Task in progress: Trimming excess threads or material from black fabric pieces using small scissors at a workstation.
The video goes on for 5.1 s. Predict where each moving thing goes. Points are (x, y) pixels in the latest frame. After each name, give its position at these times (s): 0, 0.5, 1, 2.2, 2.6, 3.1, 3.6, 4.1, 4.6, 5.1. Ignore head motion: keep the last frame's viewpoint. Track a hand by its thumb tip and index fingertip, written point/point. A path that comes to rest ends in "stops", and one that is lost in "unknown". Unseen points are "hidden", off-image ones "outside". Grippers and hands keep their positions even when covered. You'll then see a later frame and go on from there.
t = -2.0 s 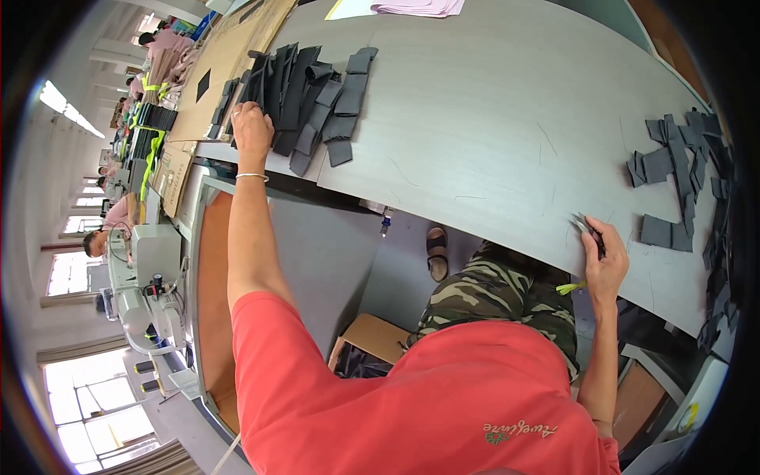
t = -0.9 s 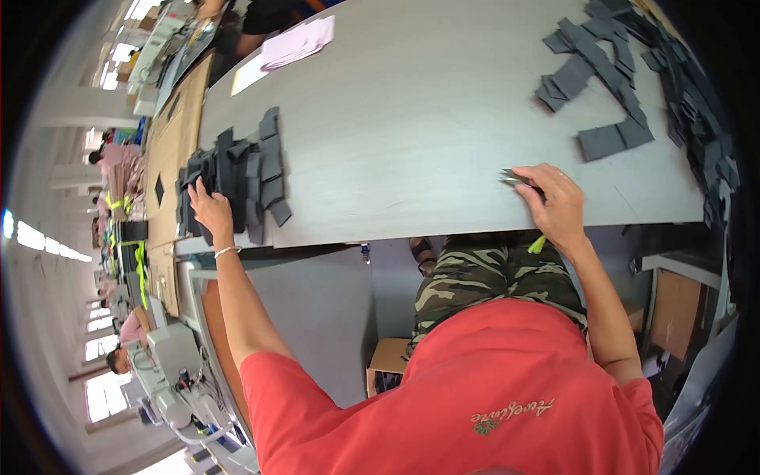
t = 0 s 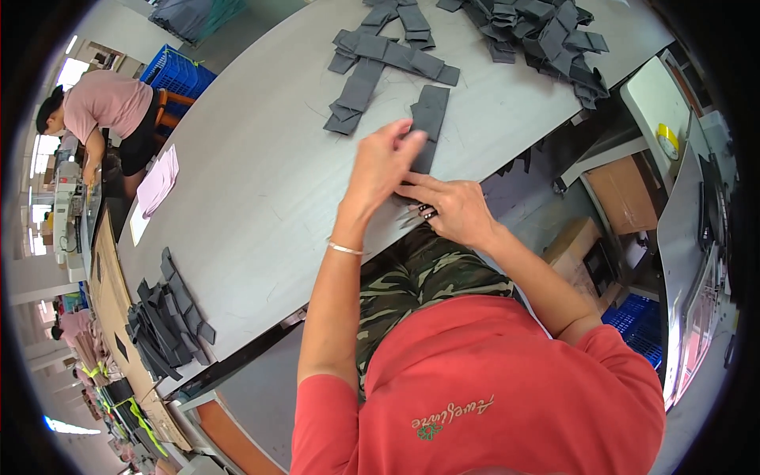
small thread snips with yellow ribbon: (420, 213) (439, 194) (393, 154) (361, 134) (374, 132) (356, 196) (351, 195) (366, 200) (371, 199) (381, 182)
black fabric strip with loops: (425, 133) (381, 190) (359, 214) (364, 214) (331, 230) (326, 241) (331, 249) (335, 258) (340, 253) (355, 258)
black fabric strip with loops: (395, 55) (383, 97) (373, 118) stops
left hand: (415, 144)/(403, 125) (389, 184)/(351, 161) (360, 199)/(332, 184) (367, 202)/(337, 186) (321, 219)/(330, 199) (310, 223)/(333, 210) (311, 227)/(339, 213) (313, 232)/(343, 217) (324, 226)/(351, 216) (337, 226)/(359, 221)
right hand: (430, 207)/(404, 190) (440, 210)/(422, 189) (395, 162)/(385, 145) (366, 128)/(358, 124) (374, 142)/(369, 130) (359, 203)/(347, 191) (357, 198)/(347, 187) (361, 204)/(351, 194) (366, 199)/(360, 193) (353, 192)/(349, 177)

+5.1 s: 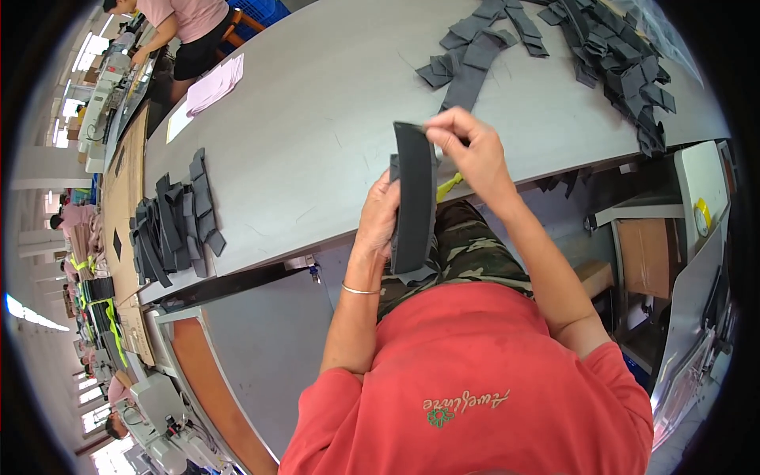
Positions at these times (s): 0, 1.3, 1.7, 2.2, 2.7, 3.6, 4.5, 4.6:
small thread snips with yellow ribbon: (454, 140) (426, 195) (414, 194) (433, 191) (462, 155) (461, 135) (448, 168) (447, 170)
black fabric strip with loops: (413, 198) (387, 173) (395, 172) (388, 168) (402, 186) (405, 171) (404, 171) (399, 170)
left hand: (397, 168)/(418, 171) (353, 159)/(393, 158) (362, 156)/(397, 155) (379, 161)/(375, 143) (384, 216)/(366, 143) (347, 178)/(351, 145) (408, 171)/(411, 152) (402, 175)/(406, 146)
right hand: (425, 140)/(425, 126) (425, 196)/(422, 182) (412, 194)/(415, 185) (418, 203)/(413, 166) (457, 176)/(437, 149) (439, 153)/(424, 137) (427, 181)/(418, 152) (425, 183)/(419, 151)

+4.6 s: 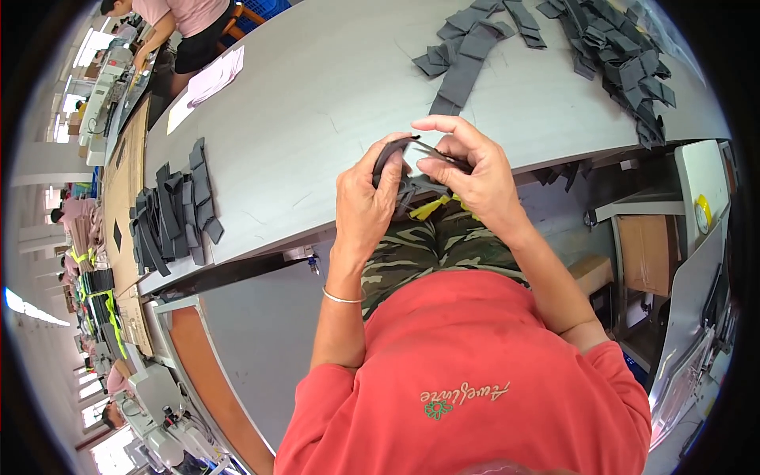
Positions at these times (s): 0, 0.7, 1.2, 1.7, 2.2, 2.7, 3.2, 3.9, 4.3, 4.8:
small thread snips with yellow ribbon: (442, 154) (421, 164) (438, 145) (446, 175) (440, 200) (465, 165) (435, 204) (446, 162) (488, 113) (474, 137)
black fabric strip with loops: (394, 154) (359, 167) (362, 165) (358, 162) (357, 167) (416, 170) (417, 170) (409, 174) (421, 159) (405, 163)
left hand: (399, 160)/(402, 132) (353, 175)/(364, 124) (356, 174)/(370, 124) (328, 132)/(354, 111) (300, 135)/(367, 114) (393, 153)/(393, 139) (380, 169)/(420, 175) (411, 168)/(423, 160) (415, 183)/(414, 171) (399, 173)/(401, 166)
right hand: (420, 167)/(415, 135) (420, 172)/(421, 158) (428, 158)/(428, 135) (434, 180)/(430, 174) (430, 202)/(428, 197) (430, 177)/(438, 180) (418, 206)/(420, 205) (434, 163)/(431, 143) (455, 120)/(457, 129) (448, 139)/(447, 123)

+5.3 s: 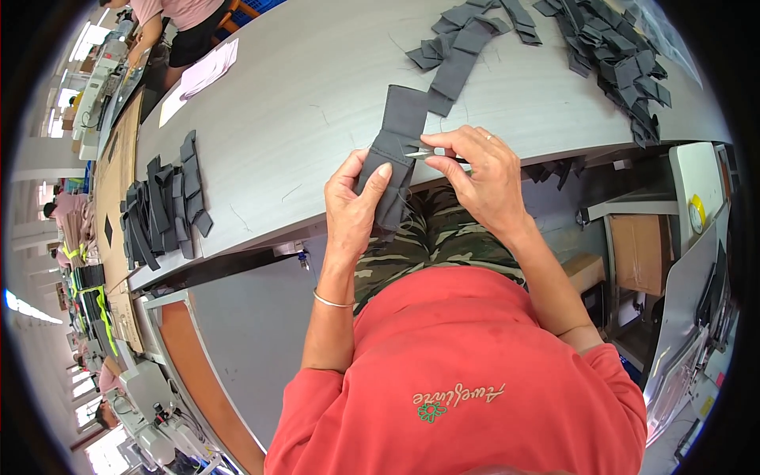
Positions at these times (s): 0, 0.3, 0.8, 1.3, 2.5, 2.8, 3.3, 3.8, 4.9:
small thread snips with yellow ribbon: (437, 152) (457, 150) (443, 163) (442, 159) (427, 164) (431, 158) (446, 162) (425, 207) (453, 171)
black fabric strip with loops: (394, 154) (402, 159) (399, 159) (401, 160) (402, 149) (396, 145) (356, 161) (386, 150) (384, 148)
left hand: (388, 164)/(390, 155) (395, 168)/(396, 160) (391, 165)/(393, 157) (397, 168)/(396, 164) (397, 176)/(390, 169) (396, 174)/(387, 169) (346, 161)/(350, 162) (388, 181)/(366, 149) (393, 168)/(384, 149)
right hand: (430, 160)/(431, 143) (447, 163)/(435, 146) (443, 169)/(439, 157) (437, 165)/(438, 154) (429, 167)/(432, 160) (432, 162)/(436, 151) (433, 173)/(433, 154) (429, 205)/(410, 193) (443, 183)/(439, 164)

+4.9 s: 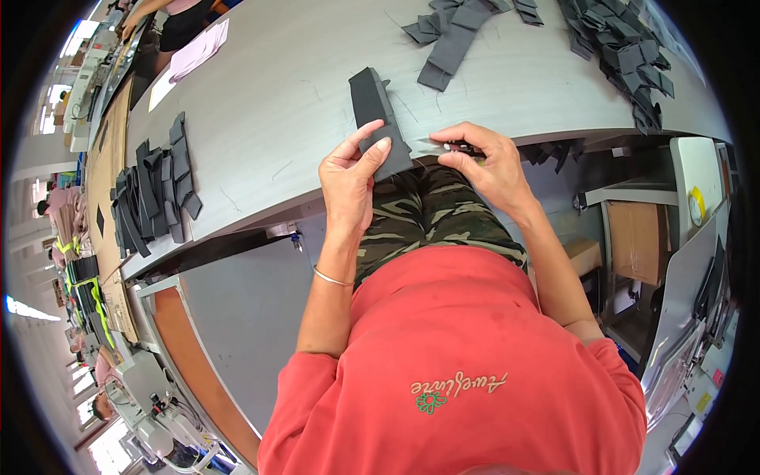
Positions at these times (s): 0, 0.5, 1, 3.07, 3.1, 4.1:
small thread snips with yellow ribbon: (450, 146) (436, 157) (437, 159) (446, 131) (446, 131) (430, 129)
black fabric strip with loops: (379, 122) (377, 122) (372, 121) (402, 204) stops
left hand: (387, 142)/(378, 123) (386, 143)/(376, 124) (389, 142)/(379, 122) (393, 138)/(406, 131) unknown
right hand: (440, 158)/(436, 138) (436, 167)/(431, 151) (434, 168)/(432, 153) (443, 138)/(439, 125) (444, 138)/(439, 124) (433, 132)/(428, 122)

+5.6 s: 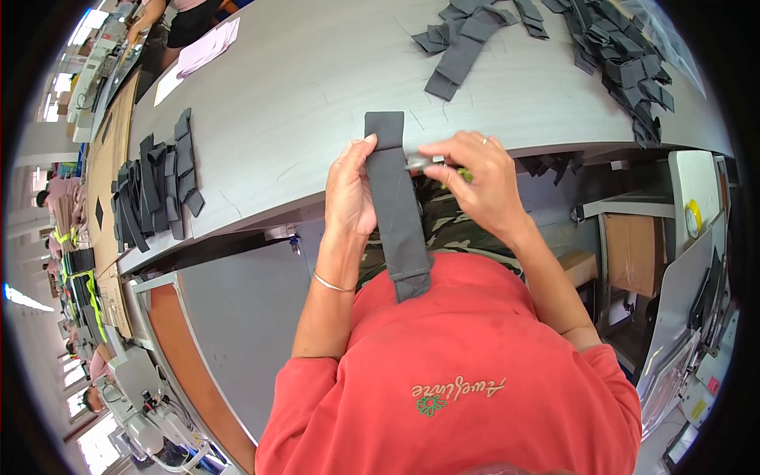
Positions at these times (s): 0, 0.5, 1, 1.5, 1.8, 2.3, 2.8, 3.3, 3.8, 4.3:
small thread snips with yellow ribbon: (432, 162) (441, 166) (408, 181) (455, 140) (456, 130) (448, 132) (456, 122) (459, 143) (465, 164) (445, 182)
black fabric strip with loops: (395, 204) (400, 208) (409, 209) (422, 207) (423, 207) (418, 155) (424, 158) (403, 114) (416, 115) (355, 119)
left hand: (369, 138)/(380, 143) (373, 141)/(379, 147) (384, 138)/(379, 150) (407, 149)/(408, 152) (382, 147)/(391, 158) (400, 171)/(388, 165) (412, 156)/(388, 161) (385, 128)/(368, 111) (377, 129)/(389, 112) (357, 111)/(368, 115)
right hand: (431, 168)/(429, 152) (432, 173)/(433, 161) (407, 185)/(411, 174) (424, 142)/(425, 133) (432, 138)/(431, 136) (421, 136)/(421, 129) (427, 126)/(429, 119) (432, 147)/(427, 144) (458, 174)/(453, 178) (461, 179)/(444, 175)

